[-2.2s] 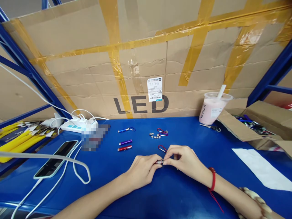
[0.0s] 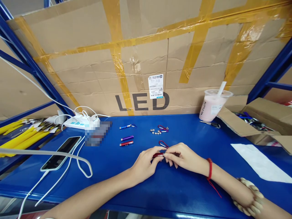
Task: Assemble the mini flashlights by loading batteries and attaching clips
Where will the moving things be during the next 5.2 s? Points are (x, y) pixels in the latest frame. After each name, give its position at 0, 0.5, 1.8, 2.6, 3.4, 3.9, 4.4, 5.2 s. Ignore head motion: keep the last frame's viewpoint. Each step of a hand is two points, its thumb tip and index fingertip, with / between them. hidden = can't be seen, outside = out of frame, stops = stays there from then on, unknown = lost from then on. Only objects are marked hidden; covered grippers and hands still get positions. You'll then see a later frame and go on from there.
left hand: (162, 156)/(168, 151) (161, 153)/(167, 152) (160, 154)/(162, 156) (162, 157)/(166, 155) (161, 155)/(164, 153) (162, 155)/(165, 154) (160, 152)/(164, 153) (161, 155)/(161, 159)
right hand: (163, 154)/(167, 165) (162, 152)/(163, 161) (166, 150)/(164, 153) (163, 155)/(165, 158) (163, 152)/(165, 156) (163, 154)/(165, 157) (162, 151)/(164, 148) (163, 153)/(165, 156)

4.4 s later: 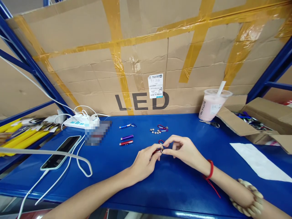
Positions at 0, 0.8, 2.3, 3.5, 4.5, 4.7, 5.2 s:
left hand: (160, 151)/(164, 152) (160, 154)/(161, 158) (156, 147)/(160, 149) (160, 155)/(165, 155) (162, 154)/(166, 158) stops
right hand: (161, 150)/(163, 147) (163, 152)/(164, 155) (164, 149)/(160, 147) (165, 154)/(165, 156) stops

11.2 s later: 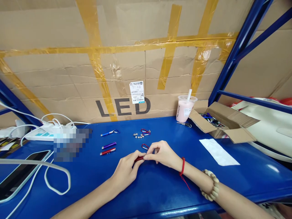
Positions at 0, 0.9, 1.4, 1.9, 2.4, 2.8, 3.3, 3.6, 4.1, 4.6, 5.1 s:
red mini flashlight: (139, 159) (139, 159) (137, 152) (139, 158) (140, 158) (139, 159) (140, 160) (139, 158) (140, 158) stops
left hand: (143, 159)/(146, 160) (142, 159)/(146, 160) (139, 153)/(143, 150) (140, 158)/(144, 159) (141, 159)/(142, 161) (141, 159)/(141, 162) (143, 160)/(144, 161) (143, 159)/(145, 156) (143, 158)/(147, 156) (142, 157)/(146, 161) (143, 158)/(149, 154)
right hand: (142, 157)/(145, 157) (142, 158)/(146, 160) (143, 155)/(143, 150) (143, 157)/(145, 157) (143, 157)/(145, 158) (141, 158)/(146, 160) (143, 160)/(146, 162) (143, 159)/(145, 160) (143, 158)/(147, 161) stops

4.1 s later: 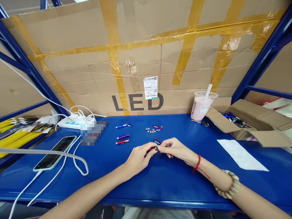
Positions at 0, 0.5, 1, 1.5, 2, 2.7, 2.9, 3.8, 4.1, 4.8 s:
left hand: (156, 150)/(159, 149) (155, 149)/(158, 153) (156, 150)/(161, 147) (155, 147)/(158, 148) (152, 144)/(155, 146) (154, 148)/(156, 152) (155, 151)/(156, 154) (157, 153)/(161, 151) stops
right hand: (156, 150)/(160, 153) (155, 152)/(160, 155) (154, 150)/(160, 154) (154, 148)/(159, 152) (155, 145)/(155, 142) (155, 149)/(157, 146) (155, 151)/(159, 152) (156, 152)/(161, 155) stops

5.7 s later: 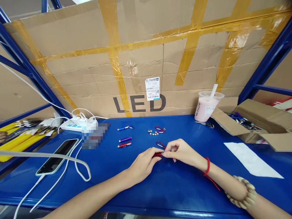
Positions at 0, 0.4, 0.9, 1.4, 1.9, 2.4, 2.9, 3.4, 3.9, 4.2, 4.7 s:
red mini flashlight: (158, 155) (158, 155) (158, 158) (158, 156) (158, 154) (156, 149) (157, 152) stops
left hand: (160, 156)/(165, 153) (159, 156)/(163, 156) (160, 158)/(160, 163) (160, 157)/(163, 160) (159, 155)/(166, 152) (155, 150)/(160, 148) (156, 153)/(161, 154) (157, 154)/(159, 158) (158, 156)/(162, 156) (159, 156)/(163, 155) (159, 155)/(163, 153)
right hand: (160, 155)/(164, 156) (160, 156)/(165, 156) (161, 158)/(165, 163) (160, 155)/(165, 164) (159, 154)/(162, 162) (160, 151)/(161, 147) (161, 152)/(161, 152) (159, 153)/(161, 155) (160, 156)/(162, 159) (160, 155)/(162, 157) (161, 153)/(162, 156)

